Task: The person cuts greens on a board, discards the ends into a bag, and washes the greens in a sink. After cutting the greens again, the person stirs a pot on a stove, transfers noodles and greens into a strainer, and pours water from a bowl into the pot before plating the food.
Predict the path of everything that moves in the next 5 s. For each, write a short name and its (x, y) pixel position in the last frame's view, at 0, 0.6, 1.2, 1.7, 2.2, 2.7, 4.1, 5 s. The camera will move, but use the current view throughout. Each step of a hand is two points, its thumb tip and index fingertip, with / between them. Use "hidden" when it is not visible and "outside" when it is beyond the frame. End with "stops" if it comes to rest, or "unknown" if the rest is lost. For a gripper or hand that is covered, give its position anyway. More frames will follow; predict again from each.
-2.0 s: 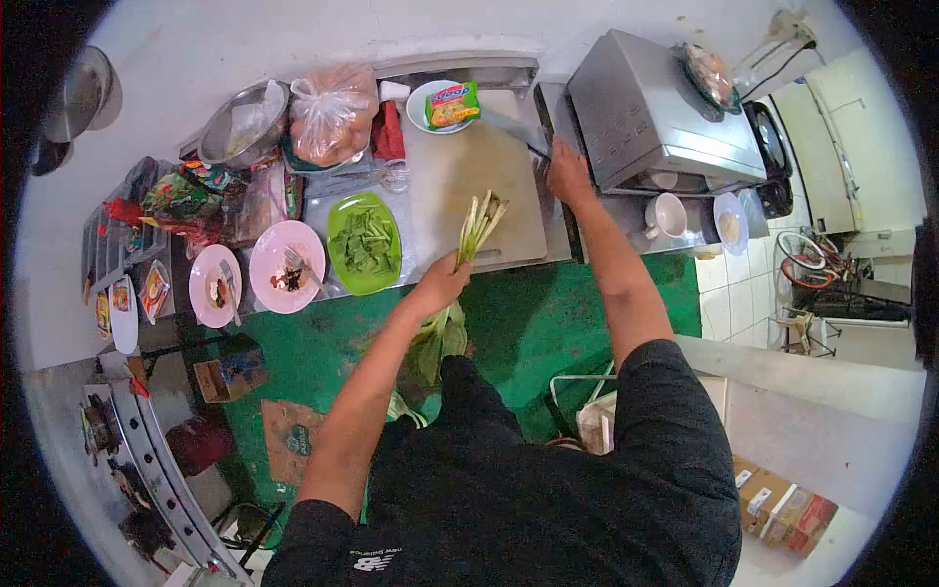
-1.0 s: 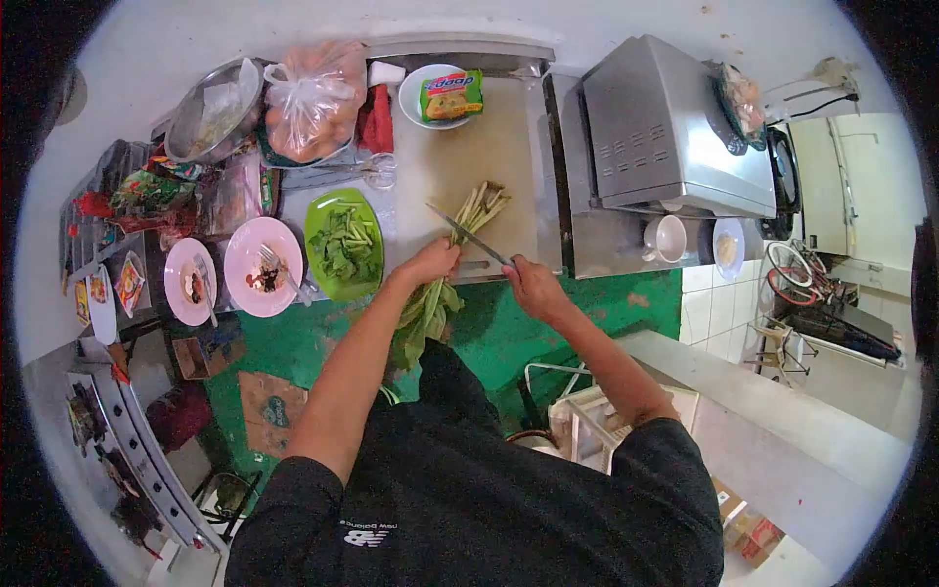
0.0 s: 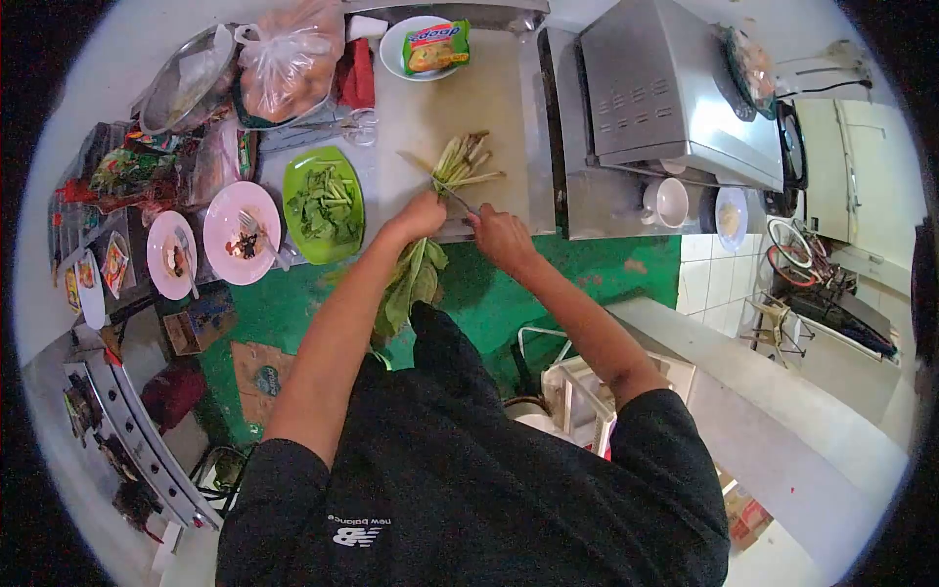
bunch of leafy greens: (417, 249) (392, 283) (383, 312) (368, 338) (319, 403) (287, 424) (406, 551) (398, 546)
kitchen knife: (446, 192) (482, 135) (474, 105) stops
root ends of greens: (464, 158) (464, 158) (463, 171) (472, 177) (546, 310) (500, 525) (582, 433) hidden
left hand: (445, 203)/(437, 210) (417, 216)/(417, 228) (412, 249)/(410, 259) (385, 279)/(387, 285) (357, 369)/(355, 359) (338, 408)/(328, 401) (407, 528)/(403, 532) (399, 520)/(390, 517)
right hand: (472, 215)/(488, 217) (523, 161)/(532, 155) (483, 180)/(444, 138) (476, 175)/(463, 165) (542, 341)/(550, 334) (503, 528)/(503, 525) (562, 446)/(557, 446) (573, 472)/(576, 469)

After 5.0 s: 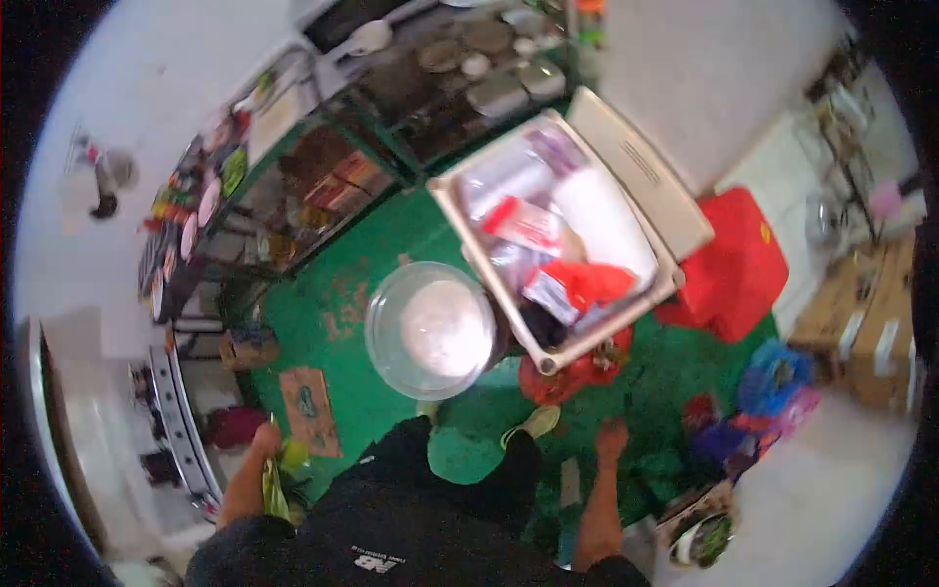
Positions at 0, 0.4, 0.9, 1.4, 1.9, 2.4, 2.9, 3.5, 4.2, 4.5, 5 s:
bunch of leafy greens: (282, 477) (259, 447) (240, 454) (263, 455) (315, 494) (328, 539) (260, 576) outside (196, 577) (196, 572) (194, 566)
left hand: (279, 428)/(274, 425) (248, 399)/(246, 401) (228, 417)/(228, 416) (244, 447)/(249, 453) (299, 501)/(308, 506) (326, 545)/(335, 545) outside outside (196, 581)/(195, 580) (198, 576)/(197, 575) (197, 570)/(196, 569)
right hand: (605, 412)/(617, 410) (436, 286)/(469, 258) (251, 136)/(255, 122) (242, 167)/(246, 170) (174, 399)/(172, 400) (219, 490)/(218, 489) outside (198, 549)/(197, 547) (183, 549)/(183, 548) (190, 552)/(189, 552) (194, 552)/(196, 553)

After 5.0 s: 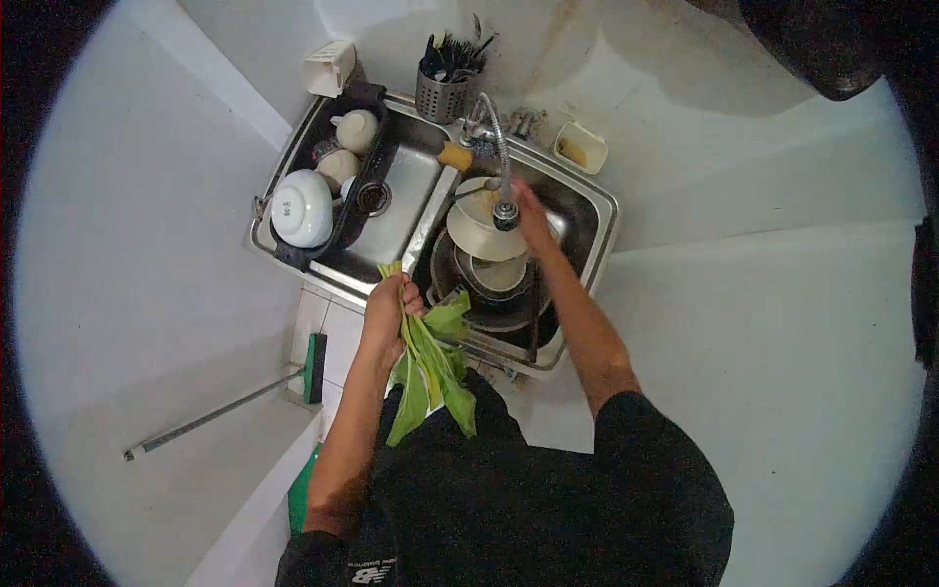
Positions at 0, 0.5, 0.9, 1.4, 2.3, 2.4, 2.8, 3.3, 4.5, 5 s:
bunch of leafy greens: (425, 355) (489, 325) (518, 299) (509, 288) (504, 275) (501, 273) (501, 271) (499, 259) (518, 277) (520, 289)
left hand: (400, 269)/(406, 274) (470, 245)/(475, 250) (513, 226)/(519, 231) (502, 219)/(510, 222) (494, 224)/(503, 224) (489, 228)/(498, 231) (494, 221)/(506, 219) (486, 206)/(496, 205) (479, 197)/(494, 203) (501, 208)/(515, 213)
right hand: (512, 188)/(507, 175) (515, 204)/(499, 202) (505, 256)/(512, 251) (501, 238)/(502, 227) (507, 233)/(512, 225) (510, 232)/(509, 226) (504, 230)/(507, 217) (509, 255)/(517, 230) (513, 262)/(517, 242) (515, 264)/(514, 255)

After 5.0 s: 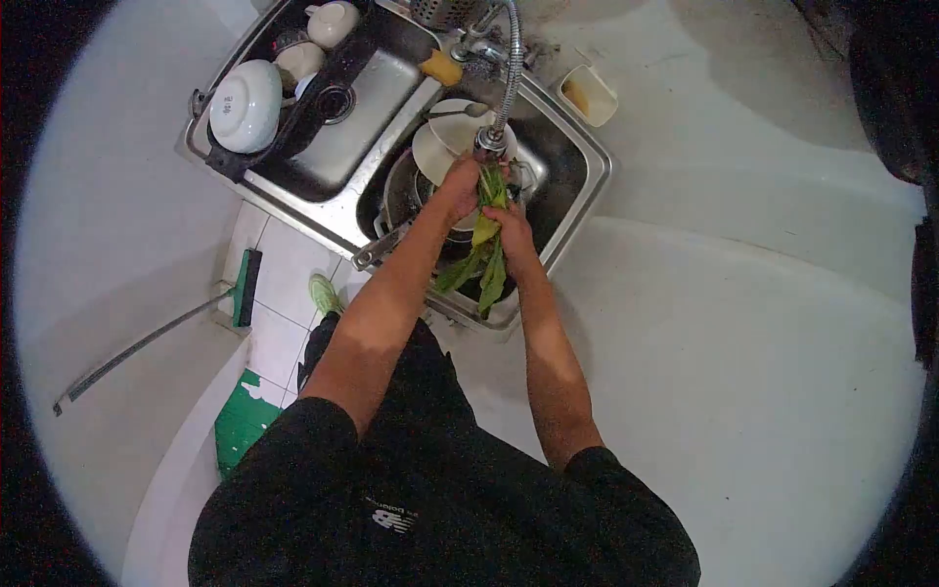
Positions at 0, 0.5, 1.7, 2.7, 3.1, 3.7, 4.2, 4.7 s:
bunch of leafy greens: (487, 235) (471, 243) (471, 244) (317, 230) (291, 258) (157, 409) (207, 560) outside
left hand: (486, 138)/(499, 147) (484, 165)/(489, 181) (498, 181)/(489, 192) (362, 138)/(346, 178) (334, 160)/(312, 209) (148, 370)/(136, 363) (195, 553)/(188, 540) outside/(245, 586)
right hand: (487, 205)/(487, 194) (492, 158)/(487, 152) (482, 135)/(471, 142) (492, 76)/(492, 83) (508, 60)/(513, 56) (297, 155)/(315, 112) (182, 567)/(185, 561) outside

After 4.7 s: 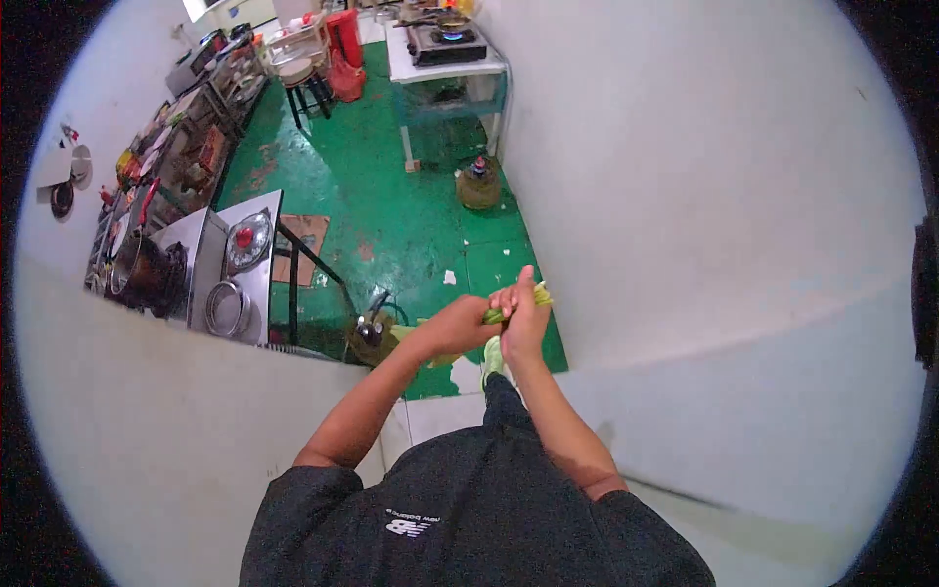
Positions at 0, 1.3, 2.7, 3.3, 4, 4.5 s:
bunch of leafy greens: (484, 318) (250, 75) (196, 97) (200, 89) (217, 74) (189, 83)
left hand: (500, 326)/(496, 317) (259, 62)/(256, 68) (195, 98)/(196, 101) (200, 88)/(190, 95) (213, 76)/(213, 79) (188, 80)/(189, 86)
right hand: (531, 266)/(519, 300) (251, 46)/(251, 56) (180, 99)/(178, 100) (180, 97)/(182, 98) (184, 95)/(186, 96) (187, 93)/(190, 94)

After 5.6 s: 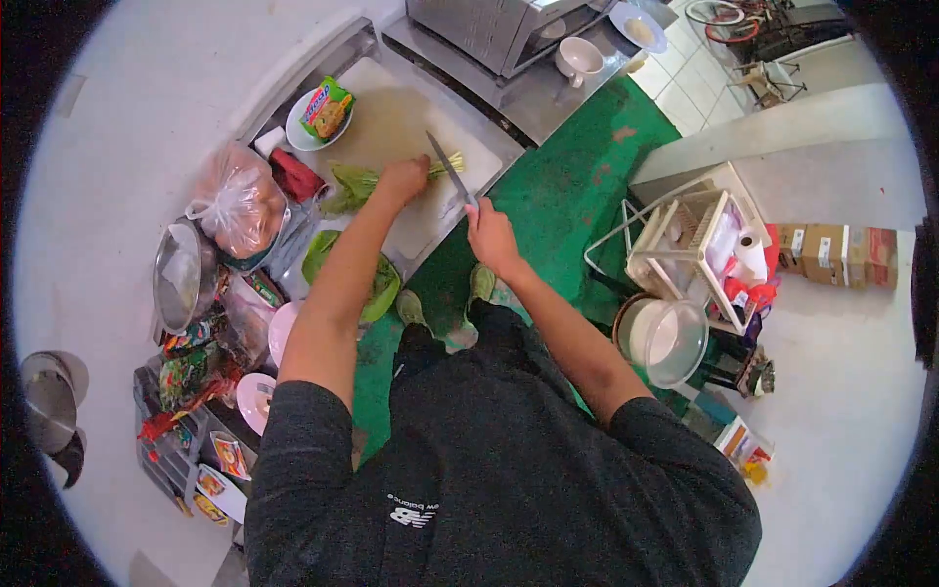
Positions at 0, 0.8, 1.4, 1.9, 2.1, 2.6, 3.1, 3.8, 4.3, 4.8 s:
bunch of leafy greens: (381, 181) (373, 184) (371, 187) (368, 191) (354, 189) (355, 171) (355, 170) (368, 165) stops
kitchen knife: (452, 173) (440, 174) (438, 170) (425, 145) (440, 126) (428, 102) (437, 102) (437, 102) (437, 102) hidden
short pale stem pieces: hidden hidden (437, 143) (437, 143) (437, 143) (437, 143) (438, 148) (454, 146) (574, 301) (652, 491)
left hand: (426, 170)/(418, 163) (421, 174)/(420, 167) (420, 173)/(421, 166) (424, 180)/(423, 171) (391, 140)/(385, 140) (399, 129)/(384, 115) (404, 150)/(381, 127) (406, 179)/(394, 169) (488, 283)/(483, 271) (568, 386)/(569, 376)
right hand: (470, 202)/(481, 208) (451, 205)/(461, 214) (450, 204)/(461, 209) (437, 170)/(449, 180) (453, 155)/(465, 164) (461, 117)/(458, 101) (433, 166)/(430, 136) (450, 149)/(448, 135) (575, 294)/(567, 272) (648, 483)/(652, 472)

